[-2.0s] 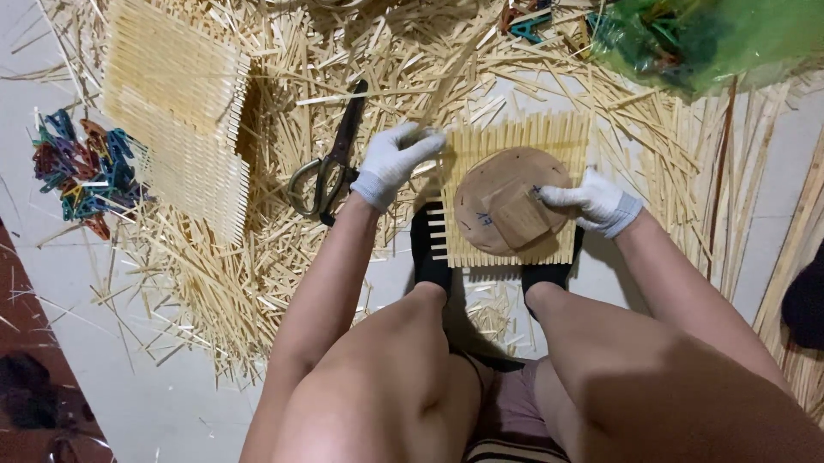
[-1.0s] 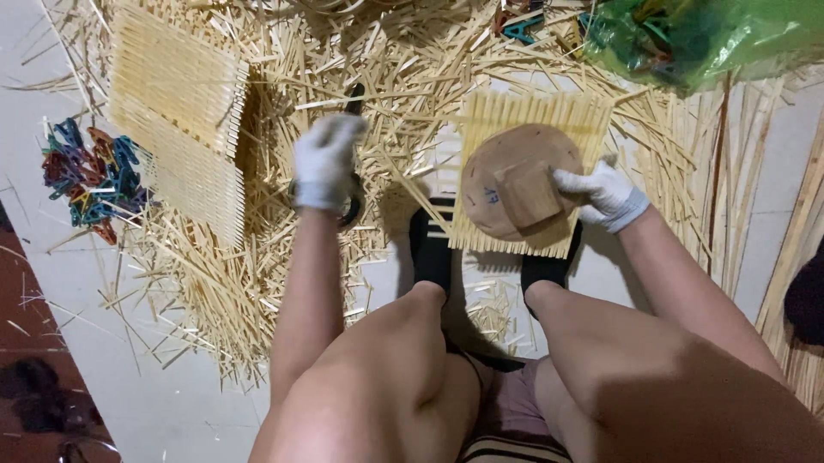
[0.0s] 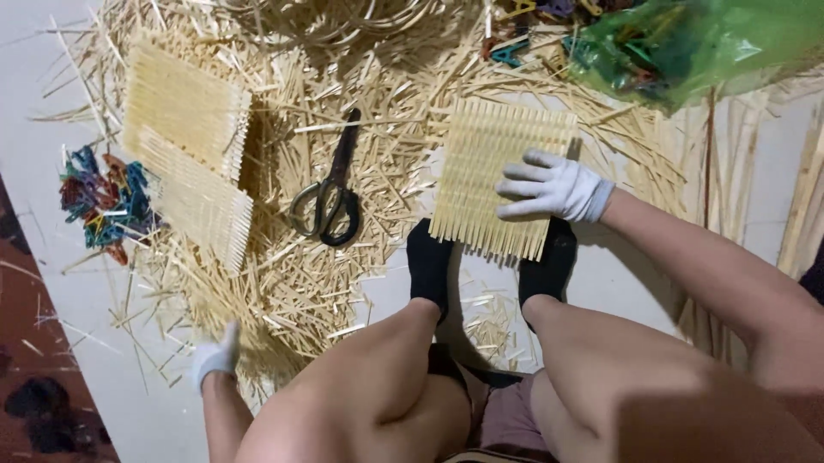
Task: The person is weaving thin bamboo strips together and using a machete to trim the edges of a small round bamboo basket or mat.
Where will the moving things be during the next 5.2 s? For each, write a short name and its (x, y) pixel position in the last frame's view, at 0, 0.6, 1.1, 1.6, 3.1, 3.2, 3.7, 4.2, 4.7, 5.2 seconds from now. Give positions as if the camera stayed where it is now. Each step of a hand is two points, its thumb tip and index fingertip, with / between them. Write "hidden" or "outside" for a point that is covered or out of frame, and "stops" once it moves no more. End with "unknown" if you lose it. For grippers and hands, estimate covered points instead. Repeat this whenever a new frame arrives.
woven bamboo mat: (502, 177) (514, 168) (508, 160) (510, 161) (512, 155) (512, 157) (513, 151) (508, 163) (506, 174) (512, 172)
left hand: (223, 322)/(194, 337) (485, 179)/(502, 155) (478, 178)/(489, 143) (484, 179)/(486, 144) (468, 204)/(505, 163) (465, 206)/(505, 163) (508, 224)/(512, 163) (498, 216)/(509, 169) (511, 226)/(513, 173) (502, 205)/(510, 165)
right hand: (532, 201)/(499, 209) (522, 204)/(505, 188) (523, 183)/(560, 118) (524, 186)/(564, 119) (533, 213)/(523, 159) (533, 213)/(522, 161) (512, 222)/(523, 167) (506, 197)/(514, 155) (484, 143)/(488, 118) (532, 181)/(564, 161)

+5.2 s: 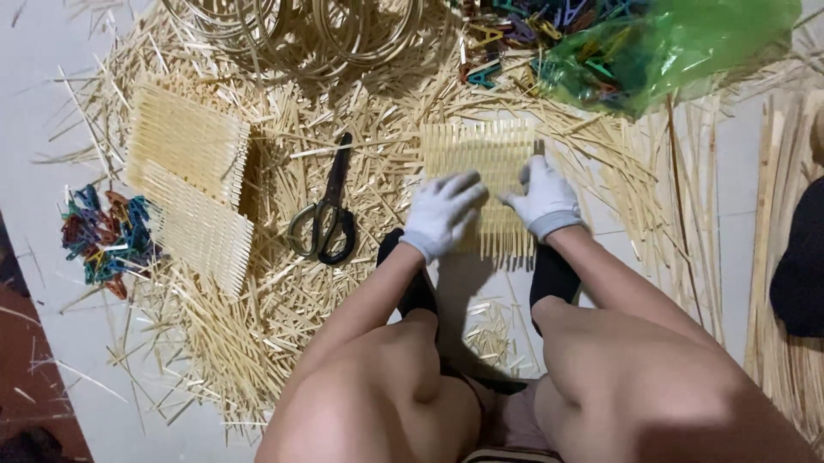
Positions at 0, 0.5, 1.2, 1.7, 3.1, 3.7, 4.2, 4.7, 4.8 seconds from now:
woven bamboo mat: (479, 188) (476, 196) (478, 170) (474, 176) (463, 178) stops
single bamboo hoop: hidden hidden hidden hidden hidden hidden hidden (428, 101) (453, 68)
bunch of bamboo hoops: hidden hidden hidden outside (380, 110) (314, 118) (312, 131) (270, 118) (201, 130)
left hand: (474, 219)/(477, 182) (448, 199)/(428, 184) (447, 173)/(426, 163) (258, 13)/(236, 17) (349, 138)/(337, 119) (315, 167)/(320, 144) (329, 178)/(334, 156) (335, 196)/(333, 181) (313, 187)/(309, 175)
right hand: (500, 195)/(527, 175) (505, 202)/(514, 185) (470, 211)/(467, 170) (469, 216)/(464, 172) (433, 140)/(425, 127) (374, 190)/(370, 170) (379, 202)/(374, 190) (423, 157)/(419, 154) (453, 135)/(448, 132)

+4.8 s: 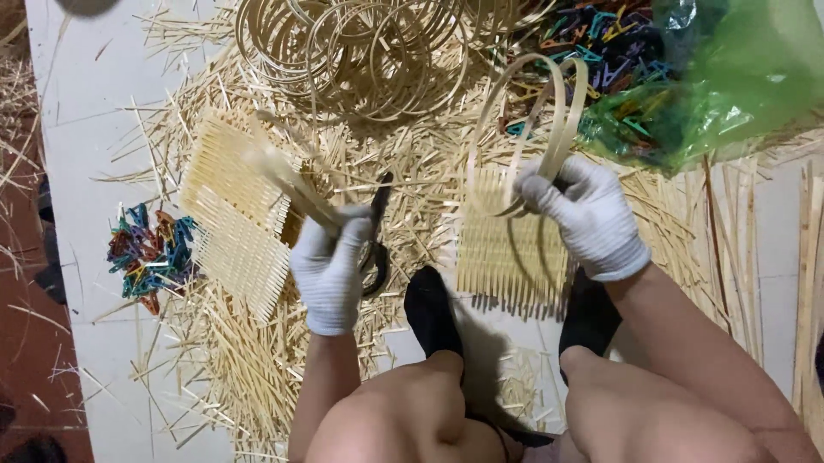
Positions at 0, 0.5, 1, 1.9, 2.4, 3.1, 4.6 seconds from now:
single bamboo hoop: (521, 135) (558, 130) (520, 150) (511, 208) (514, 210) (504, 218) (497, 216)
bunch of bamboo hoops: (303, 174) (330, 62) (339, 31) hidden hidden hidden hidden
left hand: (385, 228)/(383, 217) (380, 134)/(382, 140) (419, 137)/(410, 108) (456, 201)/(450, 173) (455, 201)/(457, 196) (451, 217)/(448, 189) (453, 213)/(449, 182)
right hand: (516, 192)/(511, 189) (530, 199)/(521, 192) (553, 230)/(527, 208) (576, 215)/(558, 205) (580, 212)/(569, 203) (548, 211)/(553, 198) (541, 206)/(542, 188)

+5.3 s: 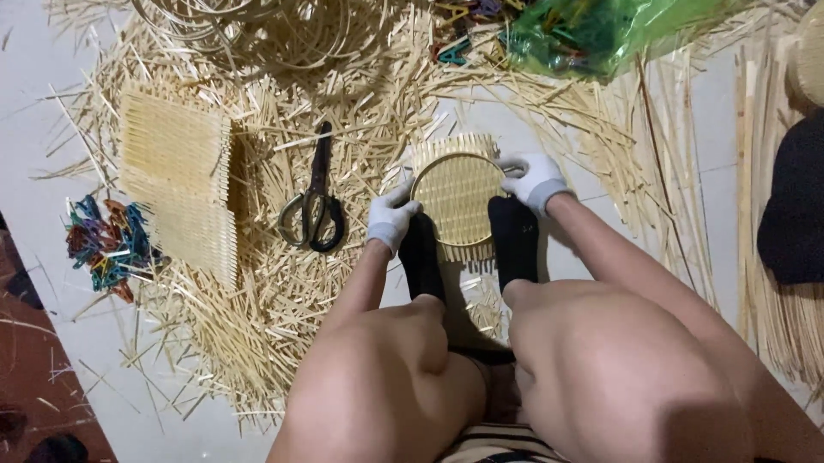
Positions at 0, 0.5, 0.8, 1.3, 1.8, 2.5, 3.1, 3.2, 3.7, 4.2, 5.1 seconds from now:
woven bamboo mat: (458, 198) (460, 197) (459, 194) (457, 199) (455, 205) (459, 203) (459, 217) (454, 207) (481, 214) (470, 222) (469, 221)
single bamboo hoop: (458, 199) (460, 198) (460, 195) (459, 200) (457, 205) (461, 203) (467, 214) (468, 206) (483, 220) (474, 221) (474, 218)
left hand: (418, 207)/(412, 180) (418, 192)/(412, 171) (425, 169)/(431, 160) (427, 172)/(431, 152) (429, 172)/(437, 157) (434, 203)/(431, 192) (456, 244)/(449, 256) (442, 227)/(439, 236) (457, 186)/(448, 168) (456, 181)/(455, 174) (433, 203)/(432, 200)
right hand: (503, 183)/(497, 163) (487, 168)/(489, 158) (471, 158)/(467, 149) (460, 153)/(463, 143) (447, 146)/(457, 156) (437, 153)/(445, 141) (420, 168)/(439, 177) (442, 150)/(461, 166) (507, 184)/(511, 173) (480, 180)/(470, 167) (459, 167)/(469, 171)

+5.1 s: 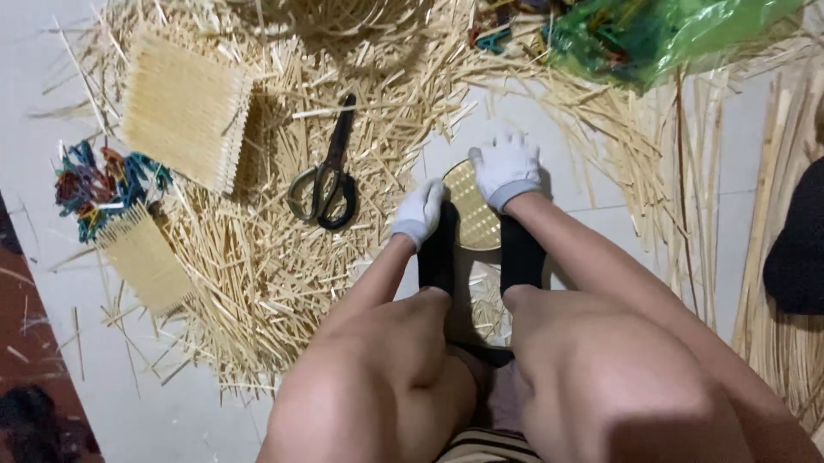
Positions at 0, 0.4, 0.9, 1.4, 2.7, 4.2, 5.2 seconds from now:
woven bamboo mat: (476, 208) (477, 212) (491, 194) (485, 198) (506, 136) (489, 166) (516, 150)
round wooden mold with block handle: hidden hidden hidden hidden hidden (486, 165) (514, 147)
single bamboo hoop: (479, 206) (479, 209) (491, 196) (485, 199) (505, 140) (489, 166) (515, 153)
left hand: (439, 184)/(437, 181) (441, 189)/(441, 194) (437, 179)/(419, 147) (449, 213)/(451, 203) (472, 157)/(474, 139) (448, 132)/(438, 130) (468, 175)/(474, 163)
right hand: (473, 150)/(481, 155) (475, 150)/(486, 165) (528, 145)/(532, 144) (519, 178)/(525, 163) (527, 154)/(532, 136) (479, 175)/(500, 134) (474, 186)/(474, 171)

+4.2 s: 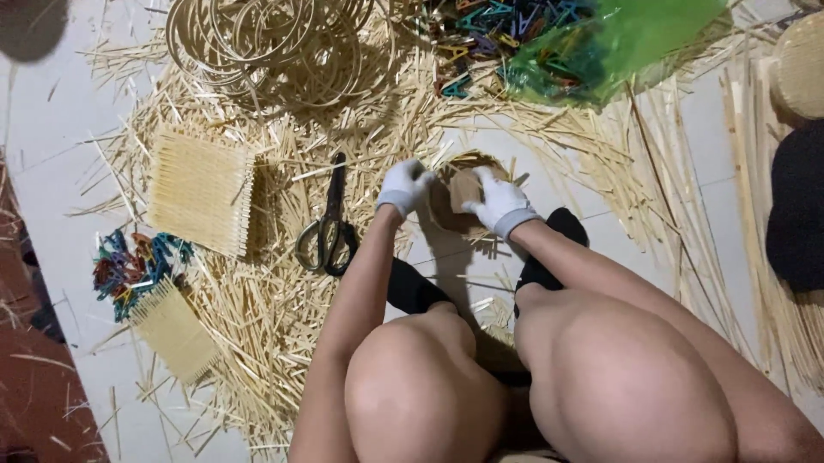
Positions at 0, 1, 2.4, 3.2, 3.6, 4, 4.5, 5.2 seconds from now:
woven bamboo mat: (471, 195) (488, 175) (477, 130) (483, 161) (483, 161) (477, 159) (487, 191) (477, 184)
round wooden mold with block handle: (466, 193) (485, 173) (468, 135) (482, 162) (482, 162) (475, 157) (473, 185) (455, 192)
single bamboo hoop: (471, 195) (488, 178) (477, 130) (483, 161) (483, 161) (477, 159) (492, 196) (485, 190)
large black scissors: (331, 223) (331, 223) (347, 220) (364, 269) (192, 345) (317, 346) (425, 285) (431, 286)
thin bamboo strip: hidden (457, 214) (489, 280) stops
left hand: (432, 173)/(424, 173) (451, 202)/(455, 192) (359, 254)/(335, 237) (366, 305)/(359, 309) (228, 353)/(219, 344) (307, 328)/(342, 330) (434, 289)/(416, 281) (447, 284)/(436, 283)
right hand: (464, 205)/(477, 168) (460, 214)/(460, 202) (452, 164)/(458, 106) (621, 180)/(611, 138) (576, 213)/(536, 172) (519, 168)/(513, 168) (528, 201)/(521, 166) (501, 189)/(505, 34)

